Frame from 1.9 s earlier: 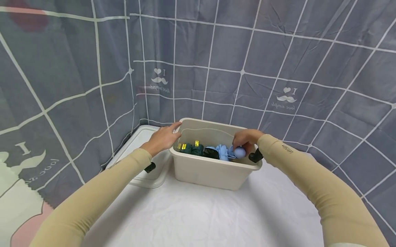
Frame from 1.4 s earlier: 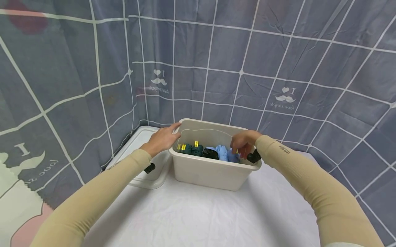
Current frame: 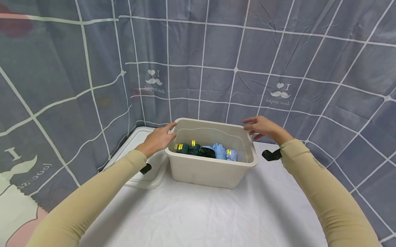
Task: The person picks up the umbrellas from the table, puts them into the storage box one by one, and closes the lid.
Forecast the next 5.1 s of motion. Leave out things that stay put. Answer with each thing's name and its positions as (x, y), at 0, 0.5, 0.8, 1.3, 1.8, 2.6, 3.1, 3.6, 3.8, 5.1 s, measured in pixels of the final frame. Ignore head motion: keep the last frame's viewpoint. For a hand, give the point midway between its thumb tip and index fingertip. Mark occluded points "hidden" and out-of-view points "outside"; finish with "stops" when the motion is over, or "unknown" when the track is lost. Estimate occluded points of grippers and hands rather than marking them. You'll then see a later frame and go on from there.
right hand: (242, 126) (251, 129) (254, 132) (255, 137) (253, 141) (249, 144) unknown

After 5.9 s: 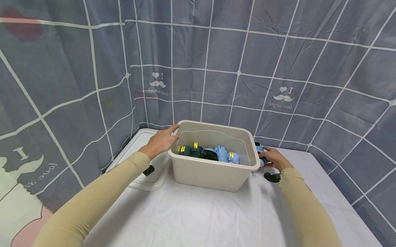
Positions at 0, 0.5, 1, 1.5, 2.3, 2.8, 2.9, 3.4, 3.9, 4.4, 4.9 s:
blue and black folded umbrella: (260, 154) (263, 147) (264, 139) (262, 132) (244, 129) (228, 133) (225, 134) (213, 136) (206, 139) (199, 144) (194, 146)
right hand: (259, 152) (264, 143) (266, 135) (263, 128) (244, 123) (228, 128) (225, 128) (212, 131) (204, 134) (195, 142) (191, 144)

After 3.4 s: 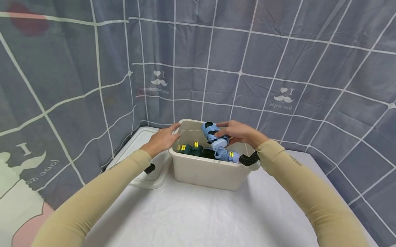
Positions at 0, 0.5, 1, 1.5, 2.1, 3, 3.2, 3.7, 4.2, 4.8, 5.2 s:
blue and black folded umbrella: (215, 136) (207, 139) (200, 143) (195, 145) stops
right hand: (213, 130) (205, 133) (197, 141) (192, 143) (190, 145) (200, 138) (207, 138) (231, 136) (242, 137) (248, 143) (248, 145)

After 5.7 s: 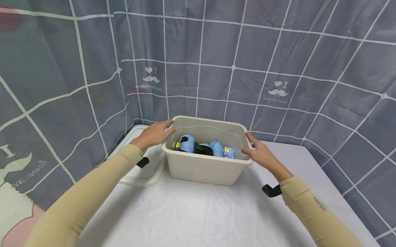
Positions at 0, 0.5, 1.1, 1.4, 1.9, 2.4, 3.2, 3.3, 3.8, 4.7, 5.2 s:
white storage box lid with gray handle: (138, 154) (138, 154) (138, 154) (138, 154) (138, 154) (143, 153) (144, 153) (144, 153) (142, 152) (141, 138) (141, 127)
left hand: (172, 124) (159, 127) (148, 139) (145, 144) (142, 149) (141, 150) (141, 150) (142, 150) (141, 148) (138, 134) (137, 123)

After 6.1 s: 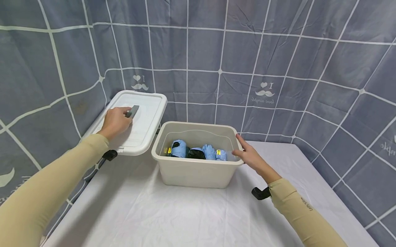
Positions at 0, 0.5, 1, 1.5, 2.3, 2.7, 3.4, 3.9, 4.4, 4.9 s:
white storage box lid with gray handle: (130, 117) (137, 111) (152, 110) (168, 115) (187, 127) (189, 131) (188, 132) (188, 132) stops
left hand: (127, 114) (134, 107) (150, 105) (165, 111) (183, 124) (184, 130) (191, 140) (189, 141) (187, 145) (189, 153)
right hand: (233, 143) (233, 142) (233, 142) (233, 142) (233, 143) (234, 142) (234, 142) (232, 139) (222, 127) (216, 123)

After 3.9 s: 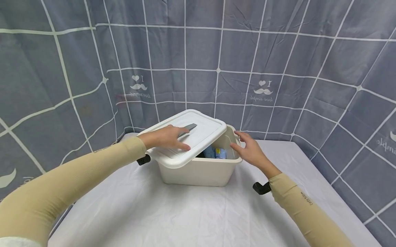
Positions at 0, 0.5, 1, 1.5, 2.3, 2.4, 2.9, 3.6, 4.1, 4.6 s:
white storage box lid with gray handle: (186, 130) (185, 130) (183, 131) (182, 131) (188, 131) (189, 132) (194, 137) (196, 138) (198, 137) hidden
left hand: (188, 140) (186, 144) (188, 152) (188, 155) (184, 157) (183, 159) (181, 164) (170, 163) (166, 156) unknown
right hand: (231, 138) (221, 125) (215, 122) (216, 120) (227, 123) (228, 125) (233, 135) (233, 143) (232, 147) unknown

